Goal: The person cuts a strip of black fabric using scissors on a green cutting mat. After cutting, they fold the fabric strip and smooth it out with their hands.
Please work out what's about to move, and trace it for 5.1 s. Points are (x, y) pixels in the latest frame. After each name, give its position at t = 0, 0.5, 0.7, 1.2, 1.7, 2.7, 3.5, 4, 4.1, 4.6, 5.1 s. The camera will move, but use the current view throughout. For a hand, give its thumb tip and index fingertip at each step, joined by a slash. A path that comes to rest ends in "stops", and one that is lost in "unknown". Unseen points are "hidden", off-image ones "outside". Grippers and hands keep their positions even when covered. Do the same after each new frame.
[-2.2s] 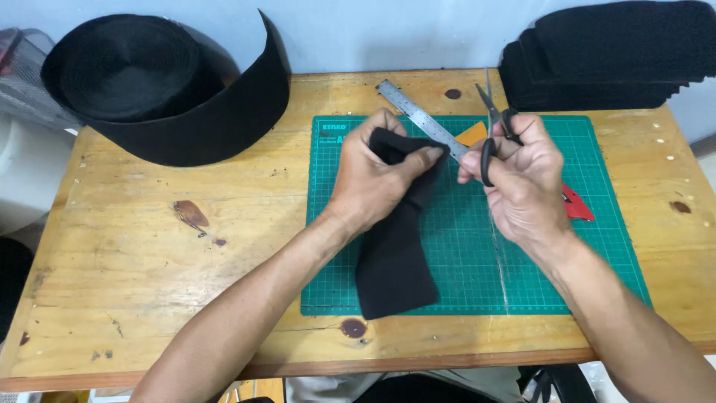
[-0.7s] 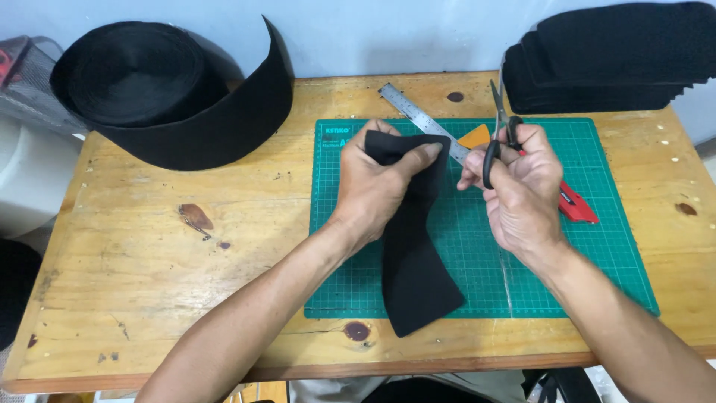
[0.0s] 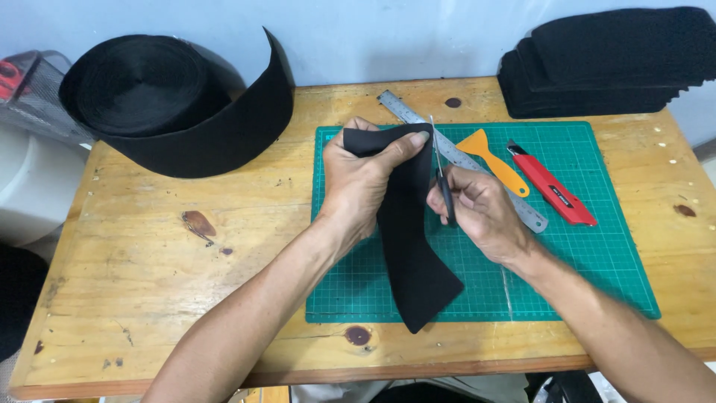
black fabric strip: (404, 224) (411, 225) (408, 226) (409, 226) (401, 227) (394, 242) (399, 238) (412, 125) (396, 144) (342, 137) (288, 120)
black-handled scissors: (440, 174) (445, 170) (443, 170) (443, 174) (458, 160) (519, 116) (468, 148) (551, 105) (540, 109) (482, 142) (451, 169)
left hand: (416, 137)/(386, 145) (415, 138)/(390, 143) (419, 137)/(387, 146) (421, 141)/(389, 152) (420, 143)/(392, 149) (435, 178)/(422, 147) (429, 192)/(424, 171) (476, 175)/(458, 233) (451, 178)/(466, 165) (464, 178)/(439, 147) (421, 134)/(393, 114)
right hand: (419, 195)/(432, 209) (430, 184)/(438, 203) (430, 183)/(438, 206) (434, 189)/(436, 208) (442, 177)/(443, 195) (490, 142)/(481, 139) (453, 173)/(470, 157) (519, 124)/(543, 124) (509, 132)/(530, 125) (457, 166)/(475, 149) (441, 187)/(446, 207)

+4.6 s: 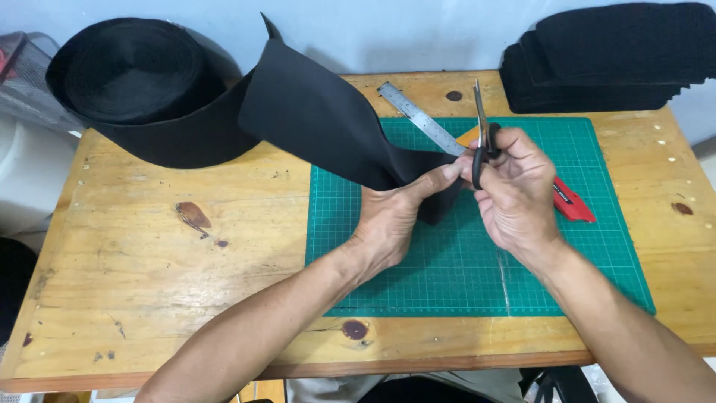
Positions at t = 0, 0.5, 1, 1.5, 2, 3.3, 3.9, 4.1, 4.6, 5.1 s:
black fabric strip: (341, 129) (286, 110) (285, 101) (288, 98) (298, 109) (309, 109) (311, 101) (311, 97) (312, 90) (321, 76)
black-handled scissors: (484, 137) (452, 164) (440, 171) stops
left hand: (465, 173)/(440, 141) (423, 127)/(394, 106) (423, 131)/(397, 116) (419, 132)/(394, 113) (422, 135)/(402, 132) (425, 134)/(419, 148) (427, 132)/(419, 145) (423, 133)/(413, 141) (432, 144)/(412, 135) (434, 141)/(407, 122)
right hand: (458, 161)/(477, 144) (442, 182)/(446, 202) (430, 194)/(440, 211) (431, 191)/(445, 212) (424, 194)/(433, 217) (428, 192)/(425, 214) (428, 191)/(425, 215) (430, 192)/(424, 214) (432, 193)/(428, 217) (431, 193)/(432, 221)

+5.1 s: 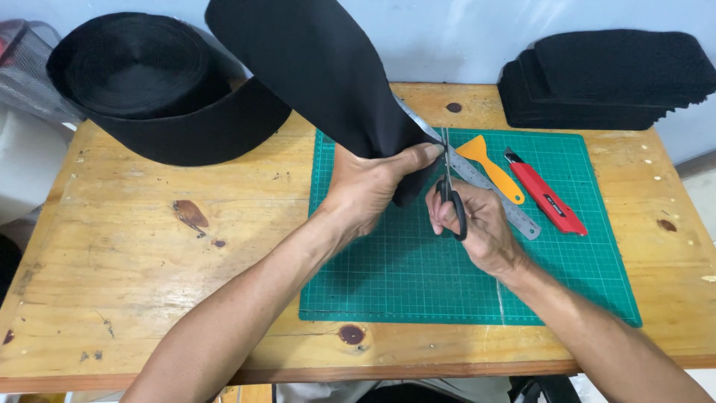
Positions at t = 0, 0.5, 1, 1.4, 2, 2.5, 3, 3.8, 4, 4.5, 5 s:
black fabric strip: (332, 81) (344, 69) (351, 70) (354, 68) (359, 70) (358, 70) (364, 69) (363, 70) (361, 69) (314, 59) (393, 95)
black-handled scissors: (447, 181) (445, 181) (444, 181) (440, 182) (438, 183) (437, 184) (438, 187) (432, 190) (433, 191) (468, 167) (491, 140)
left hand: (441, 149)/(414, 130) (429, 144)/(409, 141) (427, 145)/(407, 143) (422, 151)/(400, 143) (417, 154)/(399, 136) (415, 155)/(401, 134) (412, 163)/(395, 135) (412, 160)/(398, 132) (411, 154)/(397, 129) (422, 121)/(396, 122) (448, 168)/(425, 145)
right hand: (437, 200)/(435, 227) (438, 204)/(436, 231) (438, 205)/(434, 230) (434, 205)/(434, 231) (436, 210)/(433, 233) (434, 209)/(435, 235) (437, 212)/(436, 238) (427, 215)/(438, 243) (427, 213)/(442, 241) (465, 189)/(450, 211) (462, 173)/(490, 146)

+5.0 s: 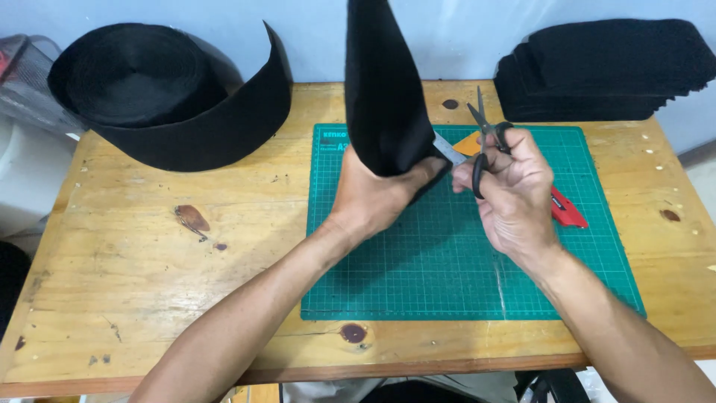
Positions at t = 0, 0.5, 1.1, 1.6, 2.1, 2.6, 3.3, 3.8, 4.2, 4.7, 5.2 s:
black fabric strip: (386, 95) (248, 81) (251, 89) (280, 99) (300, 113) (301, 113) (305, 110) (306, 102) (306, 96) (294, 114) (297, 121)
black-handled scissors: (486, 137) (533, 128) (440, 178) (441, 174) (435, 177) (434, 172) (434, 173) (438, 173) (438, 172) (431, 177) (428, 179)
left hand: (442, 166)/(420, 144) (375, 89)/(341, 78) (377, 95)/(320, 95) (414, 122)/(392, 121) (423, 138)/(398, 128) (429, 139)/(403, 126) (420, 137)/(395, 124) (426, 136)/(397, 123) (430, 126)/(407, 132) (409, 125)/(385, 121) (420, 130)/(395, 123)
right hand: (458, 171)/(485, 143) (511, 159)/(487, 145) (439, 203)/(417, 217) (434, 195)/(432, 217) (429, 192)/(419, 216) (427, 189)/(421, 212) (426, 188)/(425, 217) (433, 192)/(430, 217) (436, 193)/(435, 217) (416, 193)/(421, 212) (413, 194)/(414, 213)

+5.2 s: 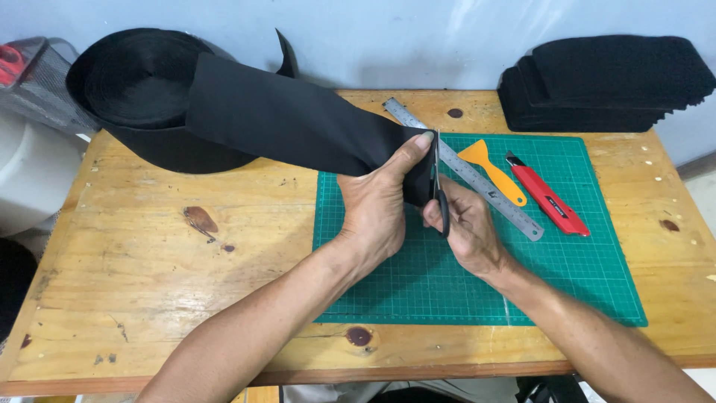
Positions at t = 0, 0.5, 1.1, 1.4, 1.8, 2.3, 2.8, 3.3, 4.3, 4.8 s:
black fabric strip: (311, 125) (312, 123) (316, 122) (317, 120) (319, 116) (320, 110) (321, 110) (322, 108) (320, 101) (328, 91)
black-handled scissors: (437, 185) (439, 182) (442, 183) (441, 182) (444, 181) (446, 181) (446, 179) (447, 179) (448, 182) (454, 188)
left hand: (431, 136)/(406, 129) (429, 140)/(408, 132) (428, 145)/(413, 141) (427, 144)/(414, 142) (430, 142)/(408, 131) (434, 147)/(409, 133) (442, 141)/(415, 138) (443, 140)/(415, 140) (442, 138)/(404, 136) (415, 135)/(397, 130)
right hand: (422, 198)/(423, 217) (423, 197)/(425, 217) (428, 195)/(426, 220) (426, 196)/(427, 220) (436, 197)/(434, 223) (441, 194)/(432, 221) (438, 194)/(435, 219) (442, 196)/(433, 219) (444, 197)/(438, 224) (448, 213)/(448, 230)

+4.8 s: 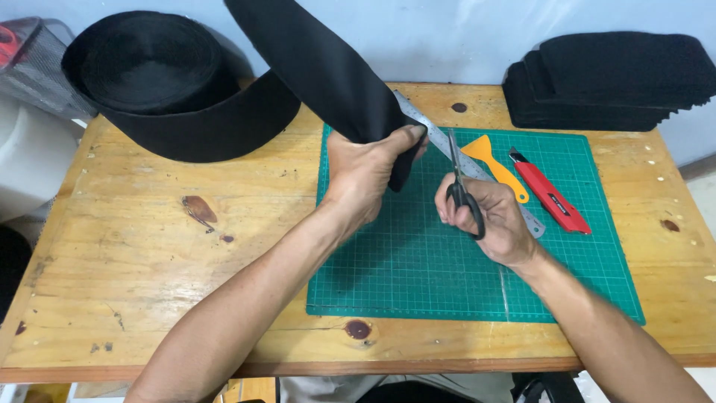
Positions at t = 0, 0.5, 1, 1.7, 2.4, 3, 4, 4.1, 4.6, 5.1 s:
black fabric strip: (333, 81) (247, 57) (290, 55) (324, 82) (312, 90) (406, 114) (445, 160) (441, 170) (434, 122) (426, 128)
black-handled scissors: (459, 182) (409, 179) (461, 58) (494, 125) (441, 208) stops
left hand: (421, 127)/(402, 123) (355, 60)/(330, 61) (392, 88)/(358, 77) (419, 112)/(389, 108) (408, 115)/(371, 102) (391, 86)/(376, 87) (365, 107)/(338, 58) (371, 99)/(367, 85) (374, 134)/(364, 126) (372, 135)/(364, 126)
right hand: (453, 208)/(451, 225) (420, 186)/(393, 221) (433, 82)/(454, 67) (471, 151)/(495, 135) (452, 231)/(456, 223) (501, 137)/(499, 142) (515, 133)/(542, 107) (515, 134)/(535, 114) (522, 127)/(529, 120) (513, 127)/(520, 117)

